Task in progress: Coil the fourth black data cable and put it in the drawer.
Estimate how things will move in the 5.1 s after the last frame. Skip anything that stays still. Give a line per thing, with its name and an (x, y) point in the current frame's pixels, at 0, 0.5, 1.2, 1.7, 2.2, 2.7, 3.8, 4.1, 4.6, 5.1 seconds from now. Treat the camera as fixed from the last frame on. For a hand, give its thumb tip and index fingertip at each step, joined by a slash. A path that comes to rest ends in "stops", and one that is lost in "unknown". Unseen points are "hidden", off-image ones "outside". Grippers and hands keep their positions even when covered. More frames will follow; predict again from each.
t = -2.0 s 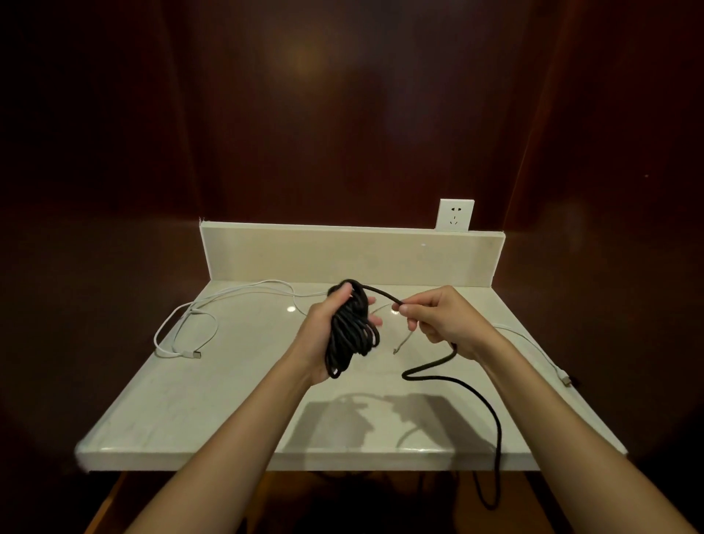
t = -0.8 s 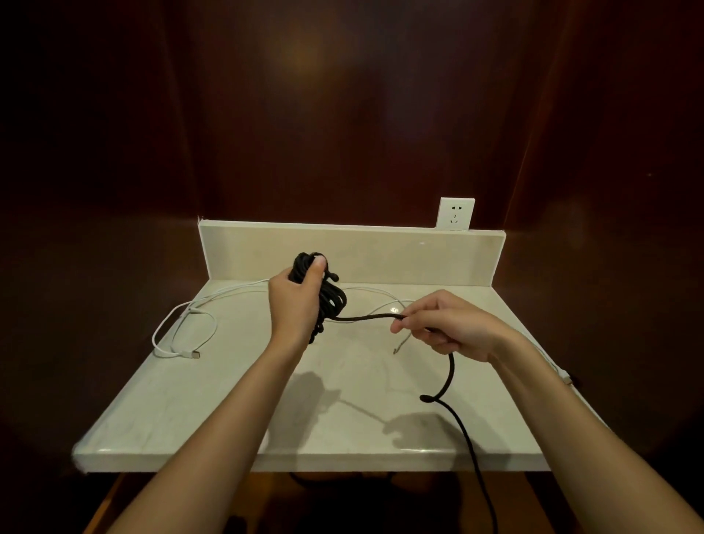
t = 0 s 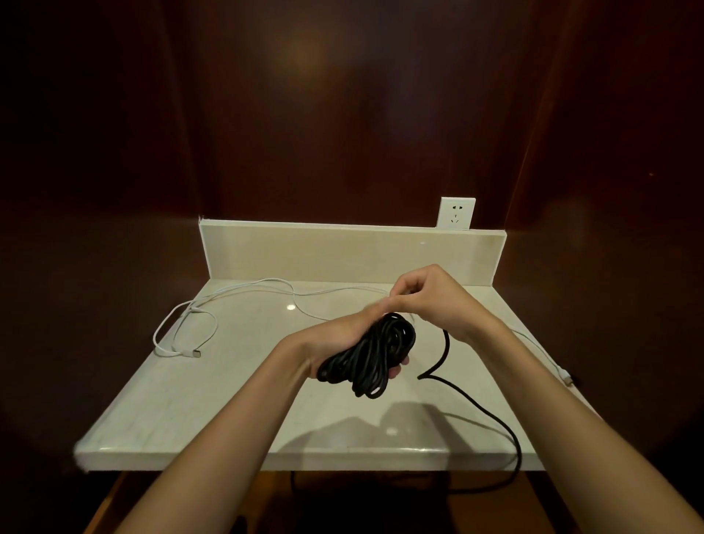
black data cable: (372, 353) (345, 317) (315, 284) (350, 316) (368, 354) (366, 360) (361, 318) (345, 305) (317, 284) (348, 326)
left hand: (403, 299)/(402, 355) (356, 275)/(375, 303) (289, 257)/(321, 256) (358, 266)/(358, 303) (383, 289)/(396, 360) (396, 332)/(405, 356) (359, 279)/(371, 296) (335, 269)/(354, 281) (297, 257)/(324, 257) (360, 279)/(361, 308)
right hand: (377, 303)/(391, 310) (403, 299)/(402, 307) (406, 306)/(416, 332) (407, 306)/(393, 316) (385, 314)/(392, 313) (400, 306)/(400, 319) (413, 308)/(410, 308) (418, 298)/(407, 303) (402, 320)/(399, 349) (402, 316)/(392, 327)

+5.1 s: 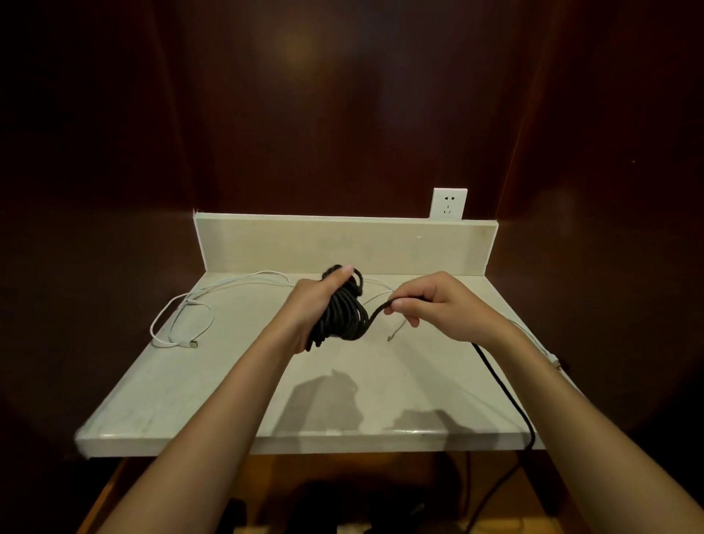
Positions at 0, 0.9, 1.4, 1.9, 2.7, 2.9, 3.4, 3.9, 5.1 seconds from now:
black data cable: (341, 313) (361, 339) (371, 327) (374, 318) (383, 307) (385, 303) (380, 305) (381, 310) (355, 258)
left hand: (352, 267)/(354, 295) (360, 271)/(401, 331) (352, 264)/(388, 312) (352, 258)/(372, 273) (365, 279)/(376, 274) (400, 325)/(379, 271) (358, 289)/(369, 277) (361, 284)/(374, 291) (327, 228)/(324, 240)
right hand: (393, 302)/(383, 312) (367, 305)/(358, 308) (373, 298)/(378, 297) (379, 296)/(384, 293) (387, 281)/(391, 278) (392, 277)/(394, 277) (395, 271)/(379, 292) (401, 266)/(391, 307) (363, 333)/(348, 332)

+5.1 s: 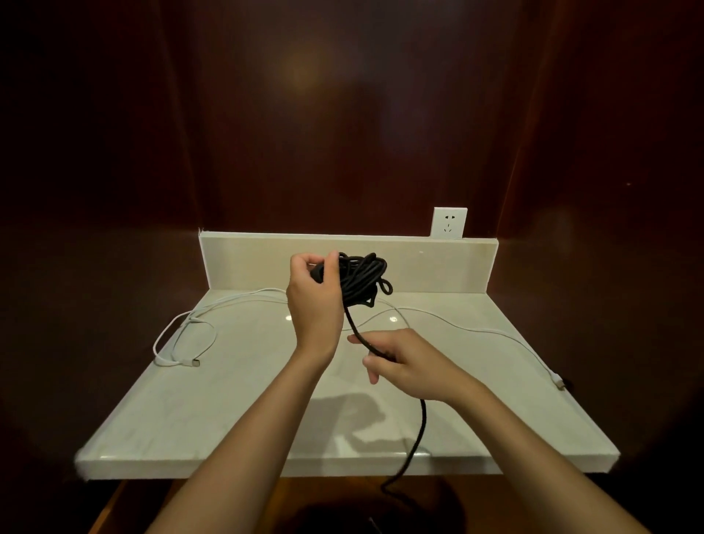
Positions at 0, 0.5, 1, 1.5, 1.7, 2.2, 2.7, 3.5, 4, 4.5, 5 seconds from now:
black data cable: (357, 279) (378, 312) (405, 341) (382, 306) (374, 294) (379, 291) (377, 304) (385, 328) (379, 308) (373, 292) (373, 293)
left hand: (331, 250)/(328, 261) (365, 272)/(351, 292) (398, 283)/(387, 306) (354, 264)/(364, 284) (336, 270)/(350, 289) (333, 273)/(343, 294) (336, 280)/(341, 301) (357, 283)/(352, 307) (343, 271)/(356, 295) (327, 280)/(346, 295) (325, 273)/(343, 289)
right hand: (366, 353)/(351, 352) (385, 311)/(407, 306) (416, 287)/(410, 282) (403, 306)/(387, 294) (377, 328)/(379, 316) (372, 301)/(366, 330) (373, 309)/(361, 358) (395, 292)/(399, 292) (399, 302)/(385, 292) (364, 315)/(381, 328) (364, 299)/(358, 335)

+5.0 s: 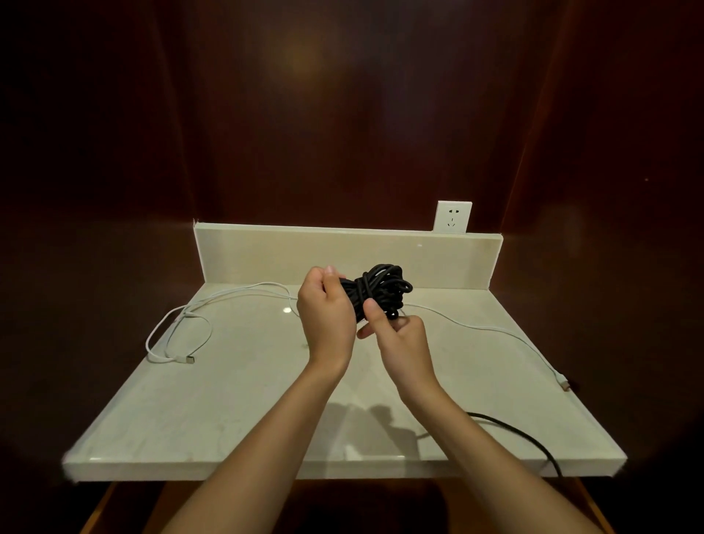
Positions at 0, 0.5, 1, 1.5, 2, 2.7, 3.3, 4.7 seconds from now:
black data cable: (375, 291) (360, 303) (376, 326) (352, 290) (355, 287) (367, 292) (356, 298) (378, 341)
left hand: (325, 269)/(343, 286) (324, 266)/(323, 289) (357, 277)/(356, 302) (334, 281)/(357, 284) (322, 295)/(339, 300) (348, 274)/(361, 286) (339, 272)/(337, 308) (370, 287)/(368, 322)
right hand: (365, 297)/(359, 335) (370, 335)/(371, 353) (387, 290)/(389, 288) (384, 292)/(370, 286) (358, 300)/(378, 330) (372, 293)/(387, 342) (369, 320)/(367, 345) (363, 344)/(397, 355)

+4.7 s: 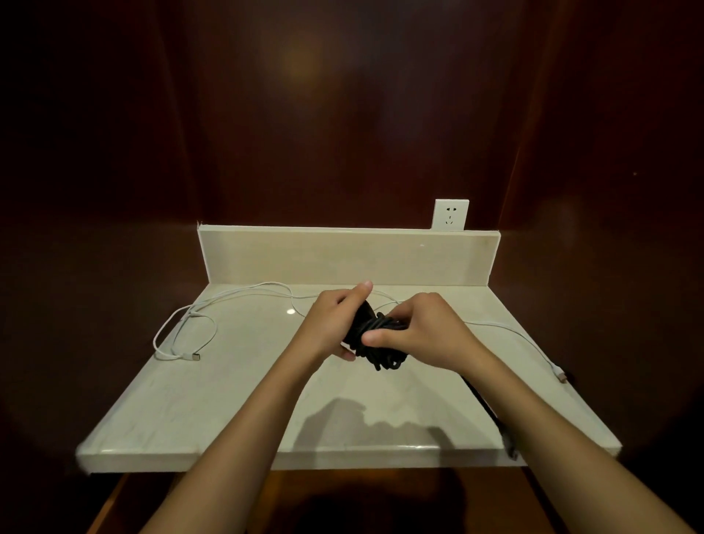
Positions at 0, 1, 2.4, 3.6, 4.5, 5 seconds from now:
black data cable: (376, 334) (364, 357) (360, 331) (369, 350) (378, 330) (376, 364)
left hand: (368, 282)/(367, 317) (360, 287)/(379, 318) (348, 275)/(384, 299) (370, 305)/(371, 330) (374, 322)/(367, 295) (379, 357)/(389, 360)
right hand: (362, 336)/(395, 347) (371, 363)/(372, 371) (377, 333)/(368, 342) (394, 348)/(396, 352) (394, 306)/(380, 313) (386, 349)/(382, 335)

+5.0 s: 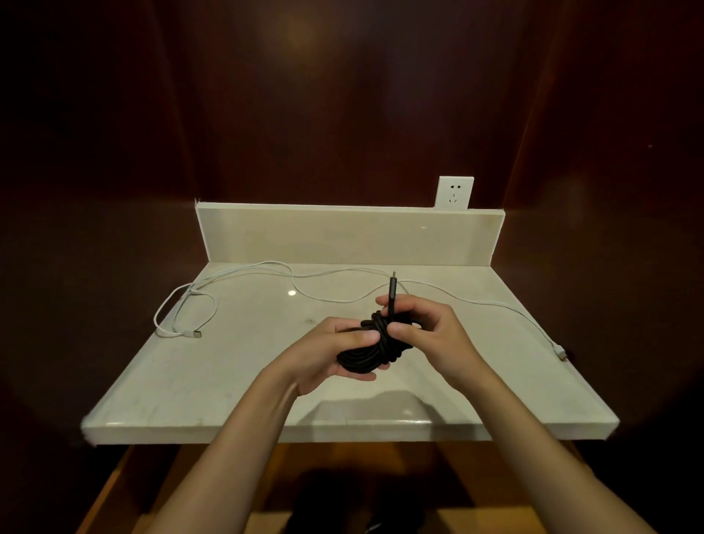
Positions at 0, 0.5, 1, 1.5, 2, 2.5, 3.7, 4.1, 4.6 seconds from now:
black data cable: (377, 341) (374, 359) (359, 342) (361, 344) (360, 351) (363, 356) (358, 359) (364, 345) (365, 337)
left hand: (380, 334)/(390, 338) (382, 344)/(389, 343) (364, 328)/(370, 328) (372, 336)/(375, 327) (366, 337)/(374, 337) (373, 344)/(378, 350) (373, 354)/(377, 356) (379, 352)/(380, 337) (382, 349)/(368, 308)
right hand: (387, 326)/(384, 312) (391, 325)/(383, 318) (397, 325)/(393, 354) (392, 326)/(386, 350) (394, 335)/(383, 346) (389, 336)/(378, 326) (387, 339)/(373, 333) (388, 321)/(375, 335) (389, 324)/(381, 324)

